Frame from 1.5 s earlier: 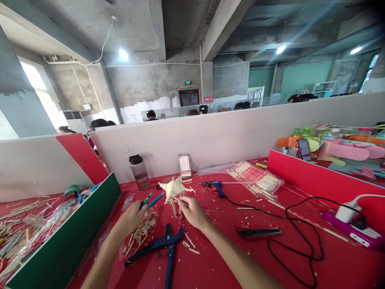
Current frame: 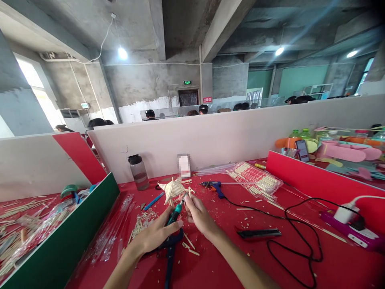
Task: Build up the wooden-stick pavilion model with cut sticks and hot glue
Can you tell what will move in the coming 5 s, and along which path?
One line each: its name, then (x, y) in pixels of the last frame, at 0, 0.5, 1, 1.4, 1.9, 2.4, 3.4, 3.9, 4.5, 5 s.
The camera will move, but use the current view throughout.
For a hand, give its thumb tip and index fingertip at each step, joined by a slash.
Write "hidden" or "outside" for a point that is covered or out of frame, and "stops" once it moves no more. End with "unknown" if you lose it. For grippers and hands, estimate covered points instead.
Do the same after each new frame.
left hand: (179, 221)/(172, 206) (181, 228)/(177, 210) (184, 220)/(180, 207) (184, 220)/(177, 203) (185, 221)/(178, 205) (184, 220)/(177, 203) (182, 215)/(184, 222) (184, 216)/(184, 221) (184, 218)/(185, 218) (183, 216)/(183, 215)

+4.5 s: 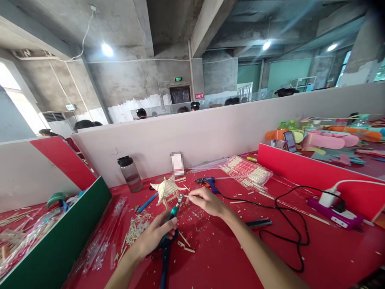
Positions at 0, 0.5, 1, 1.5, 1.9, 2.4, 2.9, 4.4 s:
short wooden stick: (185, 196) (184, 196) (184, 197) (184, 197) (182, 197) (182, 203) stops
left hand: (177, 218)/(179, 218) (176, 216)/(177, 214) (176, 217)/(178, 217) (176, 219)/(177, 217) (173, 216)/(170, 208) (173, 222)/(172, 222) (172, 225)/(171, 223) (169, 229)/(172, 224)
right hand: (189, 198)/(187, 207) (189, 199)/(185, 205) (189, 199)/(183, 204) (189, 200)/(183, 204) (187, 200)/(181, 204) (183, 205)/(178, 200) (180, 202)/(183, 205) (181, 200)/(185, 205)

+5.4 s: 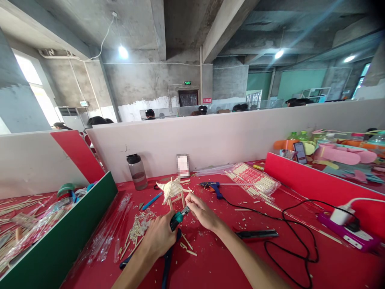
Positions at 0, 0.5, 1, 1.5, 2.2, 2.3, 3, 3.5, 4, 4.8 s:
short wooden stick: (188, 206) (188, 206) (189, 206) (189, 206) (183, 211) (183, 212) (179, 204) (170, 201) stops
left hand: (173, 229)/(177, 223) (175, 226)/(175, 215) (179, 226)/(173, 219) (178, 221)/(175, 220) (180, 213)/(182, 216) (180, 213)/(182, 215) (167, 206)/(169, 203) (167, 207)/(169, 206) stops
right hand: (188, 203)/(192, 208) (190, 198)/(193, 202) (197, 208)/(195, 210) (191, 206)/(190, 208) (185, 211)/(184, 209) (184, 213)/(184, 211) (181, 205)/(181, 207) (173, 201)/(175, 203) stops

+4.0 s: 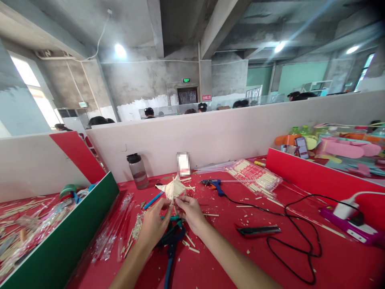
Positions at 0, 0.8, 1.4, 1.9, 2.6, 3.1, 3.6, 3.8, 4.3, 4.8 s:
green-handled cutting pliers: (175, 221) (175, 221) (175, 221) (175, 221) (175, 221) (175, 221) (175, 221) (164, 223) (171, 227) (205, 206)
short wooden stick: (173, 201) (172, 200) (173, 199) (172, 199) (172, 199) (172, 204) (163, 201) (155, 198) (155, 199) (157, 206)
left hand: (171, 207)/(173, 206) (171, 207)/(173, 205) (171, 206)/(173, 205) (171, 207)/(173, 205) (172, 207)/(173, 205) (168, 208)/(172, 205) (162, 205)/(164, 205) (155, 200)/(155, 201) (154, 201)/(154, 203) (156, 211)/(159, 213)
right hand: (175, 198)/(176, 201) (174, 198)/(175, 200) (175, 197)/(176, 200) (175, 196)/(177, 199) (175, 196)/(176, 199) (173, 205)/(174, 207) (173, 206)/(171, 209) (170, 235)/(166, 226) (178, 246)/(179, 245) (208, 211)/(209, 213)

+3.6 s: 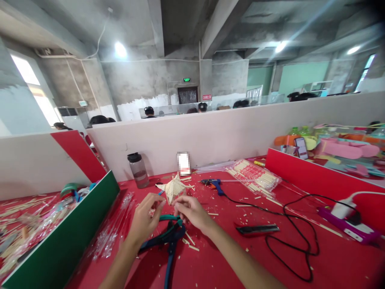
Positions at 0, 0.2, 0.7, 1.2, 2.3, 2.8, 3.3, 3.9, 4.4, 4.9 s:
green-handled cutting pliers: (171, 221) (164, 221) (171, 226) (204, 205) (195, 209) stops
short wooden stick: (164, 200) (155, 197) (155, 198) (157, 205) (162, 207) (162, 205) (163, 200) (171, 210) stops
blue hot glue gun: (215, 184) (215, 184) (215, 184) (215, 184) (217, 185) (226, 168) (215, 173) (198, 196) stops
left hand: (162, 203)/(164, 204) (155, 199)/(155, 200) (155, 200)/(155, 202) (156, 209)/(159, 212) (159, 210)/(161, 214) (159, 209)/(162, 212) (162, 202)/(162, 203) (170, 211)/(171, 213) (172, 214)/(173, 217) (173, 214)/(173, 217)
right hand: (174, 205)/(171, 208) (170, 234)/(166, 224) (178, 245)/(179, 243) (207, 211)/(209, 212) (223, 188)/(223, 189) (219, 182)/(220, 176) (212, 186)/(207, 183) (194, 197)/(194, 199) stops

